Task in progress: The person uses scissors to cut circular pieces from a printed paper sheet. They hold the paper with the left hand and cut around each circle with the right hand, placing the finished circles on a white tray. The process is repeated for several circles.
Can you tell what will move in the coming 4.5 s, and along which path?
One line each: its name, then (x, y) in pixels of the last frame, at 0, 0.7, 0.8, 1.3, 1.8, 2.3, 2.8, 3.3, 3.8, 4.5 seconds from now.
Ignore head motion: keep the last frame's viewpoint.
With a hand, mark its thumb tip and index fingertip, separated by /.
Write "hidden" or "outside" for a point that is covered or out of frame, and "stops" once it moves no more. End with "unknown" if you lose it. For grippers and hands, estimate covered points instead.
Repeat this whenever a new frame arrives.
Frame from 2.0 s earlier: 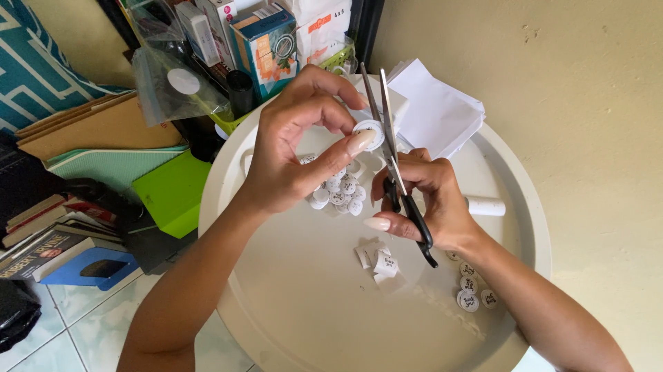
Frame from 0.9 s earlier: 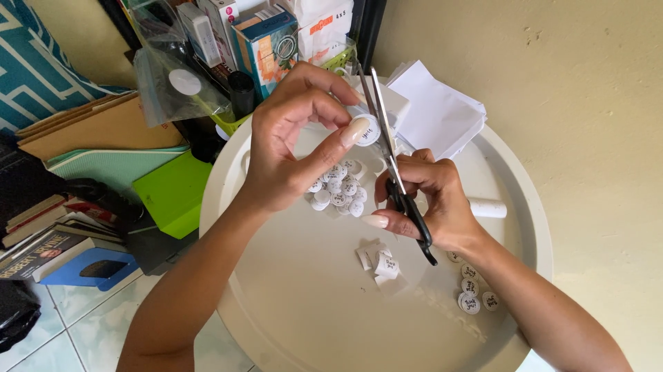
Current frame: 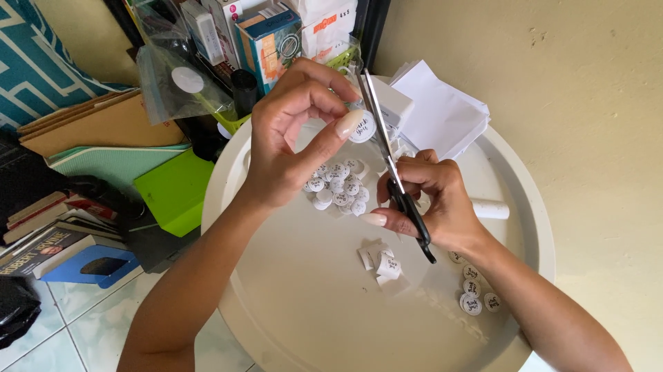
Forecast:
black-handled scissors: (393, 167) (390, 167) (395, 162) (453, 136) (466, 128) (474, 128) (467, 135) (485, 131) (510, 105) (588, 75)
round thank-you sticker: (360, 126) (355, 123) (353, 120) (340, 175) hidden hidden hidden hidden hidden hidden
square paper with printed thank-you circle: (390, 267) (390, 267) (390, 267) (390, 267) (390, 267) (390, 267) (391, 260) (505, 302) (504, 297) (484, 202)
left hand: (353, 119)/(345, 129) (348, 118)/(347, 123) (346, 114)/(341, 125) (332, 172)/(334, 177) (320, 191)/(327, 203) (405, 210)/(416, 197) (390, 270)/(379, 248) (414, 252)/(408, 242) (489, 304)/(502, 274) (462, 214)/(474, 185)
right hand: (367, 220)/(387, 207) (362, 216)/(385, 208) (365, 210)/(392, 212) (404, 164)/(417, 184) (416, 155)/(440, 182) (419, 154)/(430, 161) (412, 156)/(427, 161) (431, 139)/(440, 150) (479, 90)/(497, 108) (538, 73)/(532, 89)

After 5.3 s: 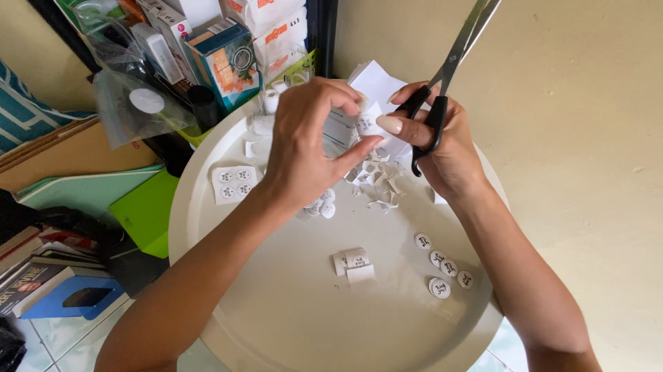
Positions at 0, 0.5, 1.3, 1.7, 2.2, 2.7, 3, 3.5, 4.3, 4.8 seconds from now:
black-handled scissors: (443, 79) (451, 69) (482, 70) (399, 111) (382, 135) (384, 140) stops
square paper with printed thank-you circle: (369, 121) (380, 133) (378, 130) (365, 103) (364, 100) (365, 105) (366, 108) (367, 108) (363, 108) (361, 107)
left hand: (381, 134)/(352, 116) (371, 128)/(359, 118) (379, 138)/(366, 130) (359, 120)/(346, 104) (358, 116)/(353, 94) (362, 123)/(344, 111) (365, 124)/(344, 114) (365, 124)/(343, 116) (362, 126)/(341, 113) (359, 124)/(338, 109)
right hand: (386, 125)/(399, 107) (398, 124)/(405, 105) (401, 104)/(424, 87) (353, 162)/(356, 138) (342, 186)/(345, 167) (341, 186)/(349, 164) (344, 188)/(348, 160) (345, 187)/(353, 163) (342, 187)/(362, 175) (343, 187)/(357, 167)

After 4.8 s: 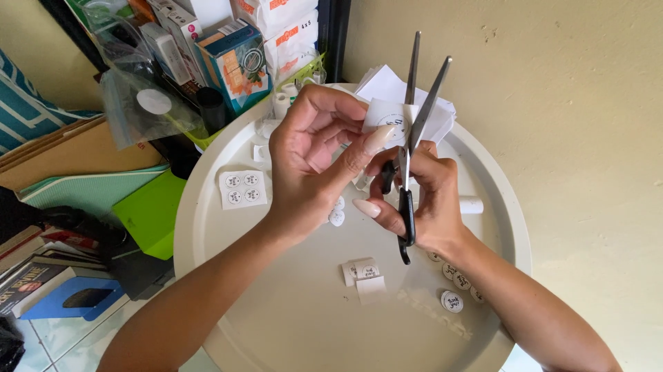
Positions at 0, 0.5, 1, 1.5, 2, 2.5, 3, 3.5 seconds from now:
black-handled scissors: (404, 154) (402, 153) (401, 152) (398, 153) (394, 154) (392, 156) (388, 157) (384, 158)
square paper with printed thank-you circle: (390, 124) (386, 121) (380, 118) (375, 114) (369, 112) (364, 111) (356, 111) (348, 110)
left hand: (382, 140)/(359, 123) (376, 134)/(357, 113) (370, 129)/(355, 109) (353, 124)/(349, 99) (347, 117)/(344, 95) (342, 112)/(338, 91) (337, 105)/(326, 86) (331, 100)/(323, 84)
right hand: (358, 202)/(372, 181) (359, 204)/(374, 185) (356, 203)/(377, 188) (356, 203)/(376, 190) (356, 204)/(378, 192) (356, 205)/(378, 193) stops

